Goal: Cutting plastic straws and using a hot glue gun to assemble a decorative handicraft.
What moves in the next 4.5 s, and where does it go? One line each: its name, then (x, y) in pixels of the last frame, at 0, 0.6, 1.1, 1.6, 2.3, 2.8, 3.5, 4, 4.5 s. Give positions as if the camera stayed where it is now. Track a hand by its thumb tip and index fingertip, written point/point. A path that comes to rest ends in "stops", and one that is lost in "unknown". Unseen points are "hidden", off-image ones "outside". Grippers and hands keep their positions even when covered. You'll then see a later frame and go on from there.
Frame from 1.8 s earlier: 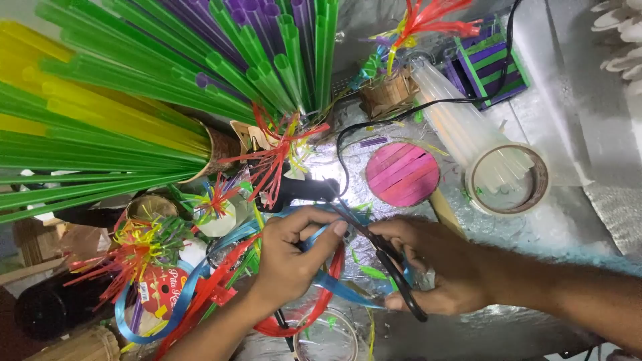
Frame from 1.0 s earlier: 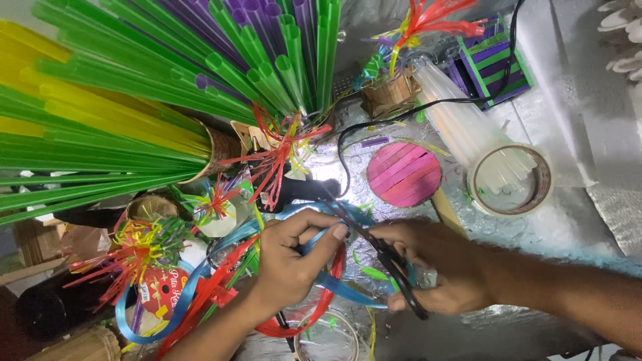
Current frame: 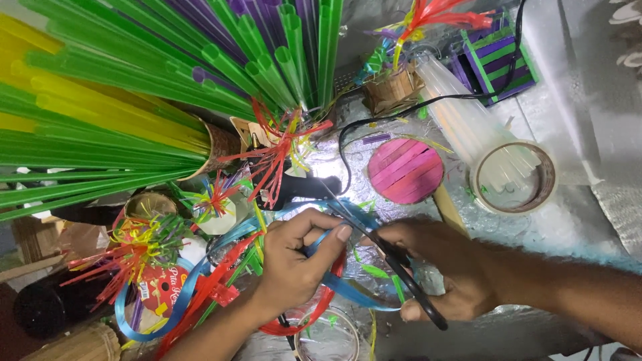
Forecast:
black-handled scissors: (379, 244) (377, 244) (376, 243) (375, 244) (390, 245) (419, 222) (417, 247) (387, 252) (382, 250)
left hand: (345, 229)/(342, 235) (347, 231)/(344, 237) (346, 232)/(344, 238) (349, 233)/(347, 241) (348, 234)/(347, 238) (375, 255)/(374, 253) (323, 230)/(327, 232) (330, 233)/(333, 228) (336, 235)/(336, 231)
right hand: (400, 309)/(367, 242) (396, 314)/(369, 243) (394, 314)/(370, 238) (394, 315)/(367, 242) (399, 313)/(368, 238) (386, 258)/(392, 240) (392, 280)/(394, 245) (383, 304)/(396, 258) (379, 304)/(387, 256)

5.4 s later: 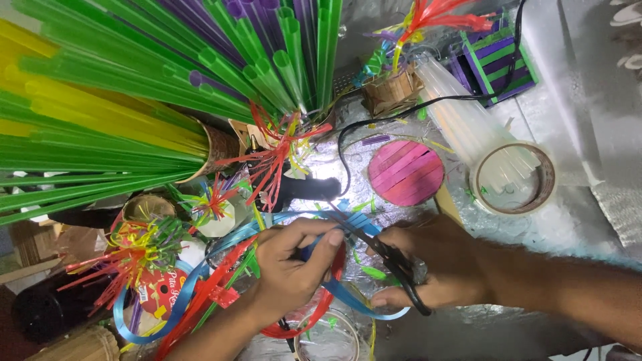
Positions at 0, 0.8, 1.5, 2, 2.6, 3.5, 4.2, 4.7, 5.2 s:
black-handled scissors: (380, 249) (380, 249) (376, 255) (376, 254) (381, 246) (379, 268) stops
small blue ribbon piece: hidden hidden (340, 232) hidden hidden (376, 240) (375, 256) hidden hidden
fringed straw flower sprig: (290, 139) (290, 139) (290, 139) (290, 139) (290, 139) (290, 139) (291, 145) (285, 131) (289, 234)
left hand: (339, 234)/(341, 233) (353, 246)/(348, 219) (348, 243)/(346, 219) (343, 241)/(347, 235) (296, 242)/(298, 233) (358, 243)/(364, 240) (313, 153)/(277, 149) (300, 132)/(296, 135) (213, 201)/(261, 204)
right hand: (377, 304)/(389, 265) (377, 300)/(388, 258) (372, 294)/(382, 255) (375, 294)/(376, 249) (385, 277)/(381, 238) (377, 250)/(364, 234) (383, 262)/(383, 262) (381, 266)/(379, 260) (406, 226)/(407, 230)

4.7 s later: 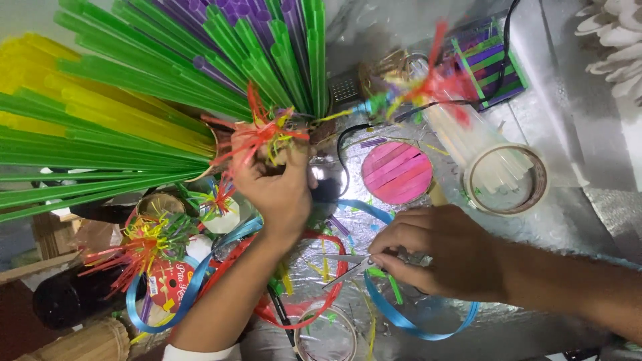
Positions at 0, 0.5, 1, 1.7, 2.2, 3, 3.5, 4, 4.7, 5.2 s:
fringed straw flower sprig: (286, 133) (289, 228) (331, 236) (358, 232) (368, 232) (364, 230) (366, 238) (370, 233) (288, 195) (266, 152)
left hand: (300, 134)/(296, 137) (219, 197)/(262, 200) (346, 234)/(338, 233) (363, 238)/(355, 224) (367, 235)/(362, 234) (360, 240)/(358, 231) (364, 240)/(357, 219) (366, 240)/(360, 235) (290, 201)/(298, 195) (270, 161)/(279, 153)
right hand: (377, 261)/(374, 256) (397, 222)/(399, 225) (387, 235)/(384, 237) (382, 229)/(382, 220) (375, 234)/(382, 232) (377, 235)/(380, 223) (373, 244)/(370, 233) (377, 233)/(373, 228) (382, 234)/(381, 233) (380, 241)/(377, 237)

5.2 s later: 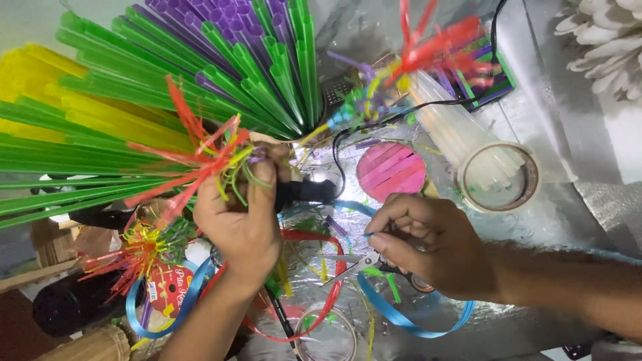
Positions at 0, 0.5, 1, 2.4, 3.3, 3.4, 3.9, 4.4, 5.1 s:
small blue ribbon piece: (369, 235) (367, 238) (367, 236) hidden hidden hidden hidden (335, 214) (338, 223)
fringed straw flower sprig: (261, 155) (265, 146) (276, 142) stops
black hot glue gun: (299, 192) (299, 192) (299, 192) (299, 192) (329, 235) (349, 235) (410, 257) (421, 253) (418, 251)
left hand: (264, 164)/(273, 156) (270, 148)/(259, 140) (289, 146)/(281, 132) (363, 289)/(365, 273) outside outside (341, 233)/(334, 232) (332, 221)/(330, 218) (332, 231)/(324, 225)
right hand: (374, 240)/(372, 236) (372, 245)/(369, 238) (373, 242)/(372, 237) (367, 240)/(337, 221) (357, 251)/(334, 217) (370, 254)/(349, 216) (438, 211)/(419, 210) (436, 216)/(421, 207) (455, 224)/(441, 216)

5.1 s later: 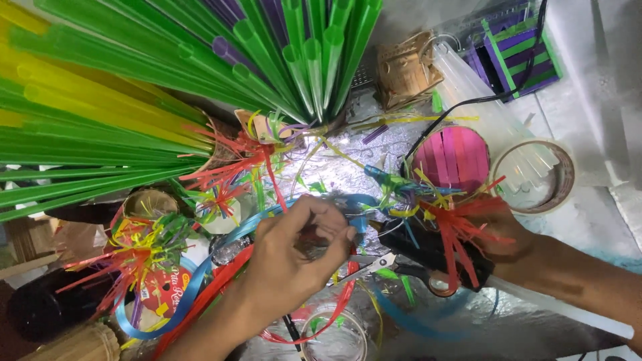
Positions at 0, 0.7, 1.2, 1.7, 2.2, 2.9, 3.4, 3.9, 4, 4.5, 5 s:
small blue ribbon piece: (357, 227) (355, 232) (357, 232) (359, 237) (358, 237) (362, 240) (361, 240) (361, 242) (362, 243) (340, 253) (353, 322)
black hot glue gun: (434, 253) (425, 261) (426, 263) (428, 259) (428, 270) (428, 267) (427, 270) (429, 266) (431, 264) (424, 253) (318, 220)
left hand: (350, 235)/(341, 228) (352, 246)/(329, 256) (353, 247)/(328, 259) (355, 253)/(327, 268) (353, 252)/(326, 269) (356, 254)/(326, 272) (356, 256)/(326, 275) (356, 257)/(325, 278) (357, 257)/(324, 278) (336, 270)/(297, 304) (348, 335)/(292, 357)
right hand: (466, 222)/(452, 213) (465, 219)/(446, 208) (472, 214)/(438, 208) (467, 217)/(441, 220) (455, 218)/(433, 222) (461, 214)/(440, 211) (450, 213)/(431, 225) (467, 213)/(440, 209) (461, 212)/(440, 215) (459, 199)/(433, 221) (346, 238)/(335, 206)

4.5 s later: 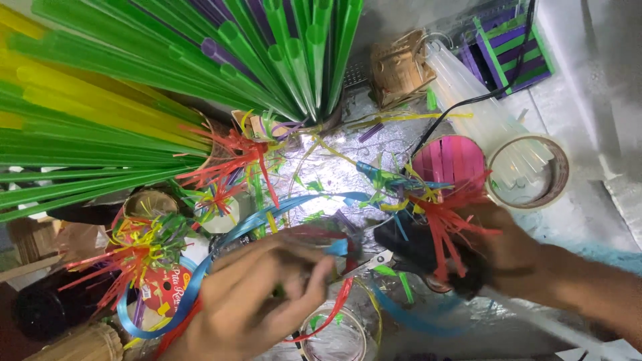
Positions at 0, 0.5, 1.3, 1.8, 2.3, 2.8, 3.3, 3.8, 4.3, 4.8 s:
small blue ribbon piece: (337, 248) (350, 315) (359, 268) (375, 256) (395, 259) (404, 249) (415, 238) (427, 227) (372, 229) (372, 220)
fringed straw flower sprig: (286, 132) (286, 132) (286, 132) (286, 132) (286, 132) (297, 129) (293, 179) (339, 205) (338, 211) (350, 207)
black hot glue gun: (423, 251) (317, 220) (280, 176) stops
left hand: (334, 265)/(295, 298) (345, 327)/(291, 349) (346, 269)/(306, 289) (364, 254)/(325, 264) (311, 164)/(306, 175) (315, 135)/(309, 152) (314, 176)/(297, 164) (338, 227)/(338, 194) (333, 228)/(331, 194) (326, 237)/(327, 188)
right hand: (457, 196)/(432, 218) (346, 236)/(334, 204) (353, 225)/(336, 206) (381, 257)/(364, 244) (406, 259)/(411, 260) (404, 259)/(398, 259) (410, 253)/(414, 250) (435, 232)/(430, 221) (378, 231)/(382, 223) (375, 221)/(383, 213)

